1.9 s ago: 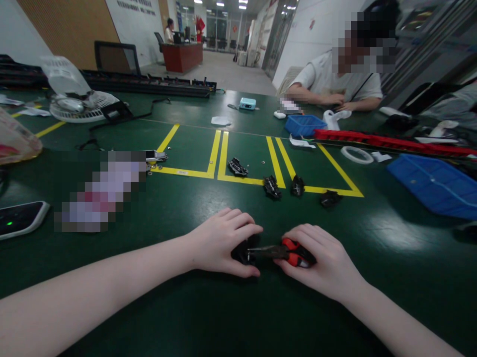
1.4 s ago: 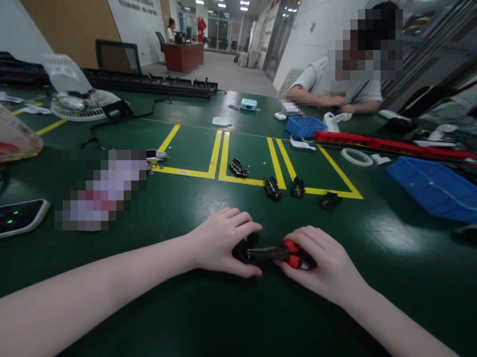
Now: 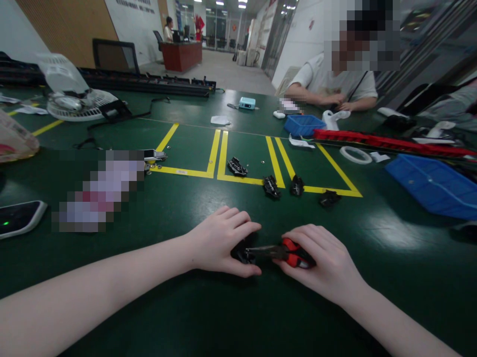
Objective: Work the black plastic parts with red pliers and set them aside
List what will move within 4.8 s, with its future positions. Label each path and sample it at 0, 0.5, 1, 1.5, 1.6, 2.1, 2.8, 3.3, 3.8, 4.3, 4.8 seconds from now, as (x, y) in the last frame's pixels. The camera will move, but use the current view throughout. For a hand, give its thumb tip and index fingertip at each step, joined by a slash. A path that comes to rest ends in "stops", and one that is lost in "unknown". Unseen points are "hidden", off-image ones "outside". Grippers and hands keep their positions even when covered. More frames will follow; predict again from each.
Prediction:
red-handled long-nose pliers: (288, 253) (294, 242) (294, 243) (293, 248) (294, 248) (289, 252) (291, 252) (289, 253) (291, 249) (293, 242) (292, 242)
left hand: (260, 275)/(260, 229) (260, 271)/(257, 227) (258, 273)/(259, 226) (246, 262)/(257, 233) (248, 262)/(255, 236) (254, 273)/(246, 245) (262, 278)/(250, 244) (262, 279)/(252, 245) (259, 270)/(251, 243) (261, 266)/(254, 236) (258, 262)/(256, 233)
right hand: (281, 255)/(283, 240) (287, 244)/(287, 228) (286, 246)/(286, 231) (286, 251)/(288, 235) (286, 251)/(287, 235) (280, 254)/(285, 242) (281, 255)/(285, 241) (280, 257)/(284, 243) (282, 253)/(285, 238) (285, 242)/(287, 230) (285, 245)/(286, 233)

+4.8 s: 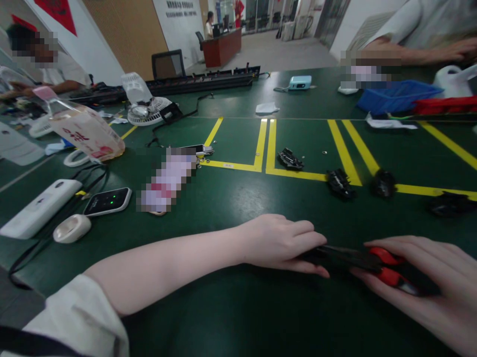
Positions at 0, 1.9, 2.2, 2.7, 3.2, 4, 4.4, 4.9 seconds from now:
red-handled long-nose pliers: (382, 265) hidden (383, 243) (380, 242) (386, 247) (391, 250) (410, 268) (396, 266)
black plastic part: (313, 257) (303, 243) (310, 245) (328, 265) (337, 286) (366, 306) stops
left hand: (328, 281)/(321, 243) (318, 257)/(326, 235) (317, 259)/(333, 240) (317, 252)/(322, 246) (316, 247)/(318, 252) (319, 247)/(333, 238) (323, 244)/(338, 240) (326, 256)/(336, 252)

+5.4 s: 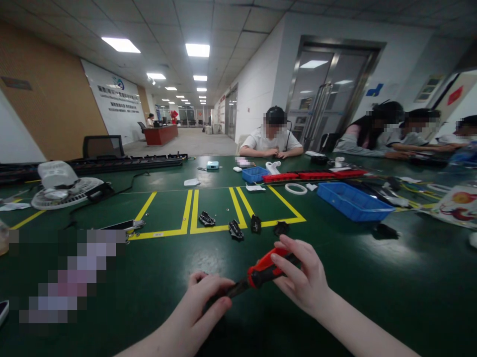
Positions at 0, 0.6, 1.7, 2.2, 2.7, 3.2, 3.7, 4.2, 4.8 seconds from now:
red-handled long-nose pliers: (256, 277) (258, 284) (252, 296) (251, 269) (245, 267) (247, 273) (246, 275) (245, 277) (243, 282)
black plastic part: (212, 297) (212, 297) (215, 295) (210, 287) (202, 285) (201, 291) (200, 296) stops
left hand: (229, 297)/(238, 291) (226, 296)/(236, 287) (197, 311)/(209, 266) (219, 292)/(201, 253) (215, 300)/(207, 247) (212, 300)/(211, 257) (214, 310)/(216, 266) (216, 310)/(217, 268) (221, 322)/(217, 271)
right hand: (274, 260)/(269, 254) (259, 280)/(280, 230) (272, 317)/(267, 256) (267, 255)/(263, 248) (255, 266)/(265, 245) (258, 262)/(255, 248) (255, 265)/(254, 249) (254, 269)/(256, 252) (250, 277)/(256, 254)

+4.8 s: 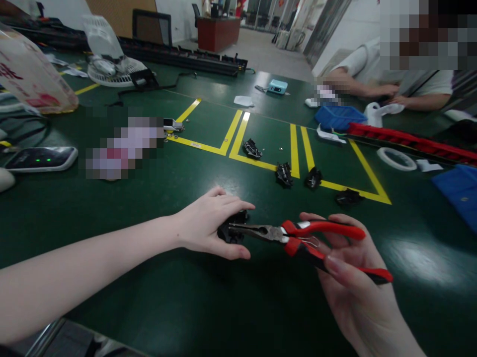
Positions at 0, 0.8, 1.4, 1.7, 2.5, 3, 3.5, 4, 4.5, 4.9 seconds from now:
black plastic part: (233, 226) (232, 228) (235, 226) (236, 229) (236, 230) (237, 232) (237, 234) (236, 236) (237, 235) (236, 239)
left hand: (252, 260)/(256, 209) (251, 259)/(260, 208) (250, 259)/(261, 195) (251, 262)/(257, 212) (253, 262)/(255, 218) (253, 262)/(254, 215) (250, 261)/(249, 227) (251, 263)/(249, 224) (252, 260)/(251, 226) (253, 263)/(259, 218)
right hand: (316, 242)/(331, 217) (324, 246)/(332, 220) (320, 237)/(331, 218) (310, 233)/(313, 216) (305, 228)/(303, 215) (306, 226)/(309, 214) (308, 228)/(311, 214) (301, 229)/(304, 217) (306, 230)/(311, 214) (306, 231)/(309, 219)

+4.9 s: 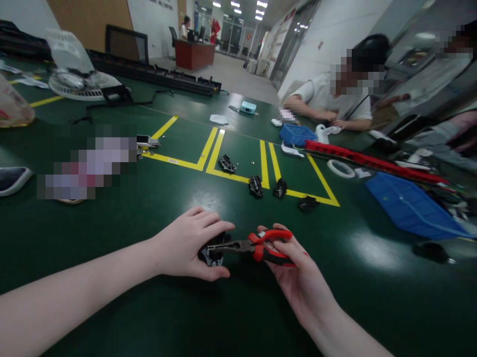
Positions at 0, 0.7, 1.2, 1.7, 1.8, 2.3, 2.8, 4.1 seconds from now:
red-handled long-nose pliers: (258, 247) (263, 249) (273, 243) (273, 244) (271, 245) (276, 246) (275, 251) (269, 242)
black plastic part: (213, 251) (215, 250) (215, 240) (215, 244) stops
left hand: (229, 273)/(234, 228) (228, 277)/(239, 231) (223, 259)/(223, 233) (226, 260)/(220, 243) (226, 263)/(219, 245) (226, 265)/(219, 246) (223, 269)/(220, 246) (228, 276)/(220, 245)
right hand: (272, 236)/(276, 225) (285, 235)/(284, 224) (297, 232)/(297, 220) (300, 234)/(297, 221) (298, 235)/(296, 221) (303, 234)/(303, 220) (303, 241)/(303, 222) (289, 232)/(290, 219)

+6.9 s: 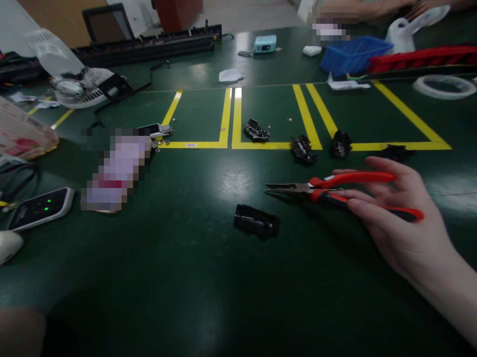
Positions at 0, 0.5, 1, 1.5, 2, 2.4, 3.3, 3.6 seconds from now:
red-handled long-nose pliers: (322, 190) (322, 192) (305, 192) (304, 195) (311, 197) (332, 224) stops
black plastic part: (256, 221) (256, 221) (256, 221) (266, 215) (264, 212) (258, 211) (258, 213) (258, 215)
right hand: (342, 198)/(365, 157) (344, 202)/(365, 159) (321, 222)/(332, 179) (323, 224)/(327, 175) (315, 211)/(313, 185) (334, 244)/(328, 206) (336, 240)/(330, 202) (338, 238)/(330, 206)

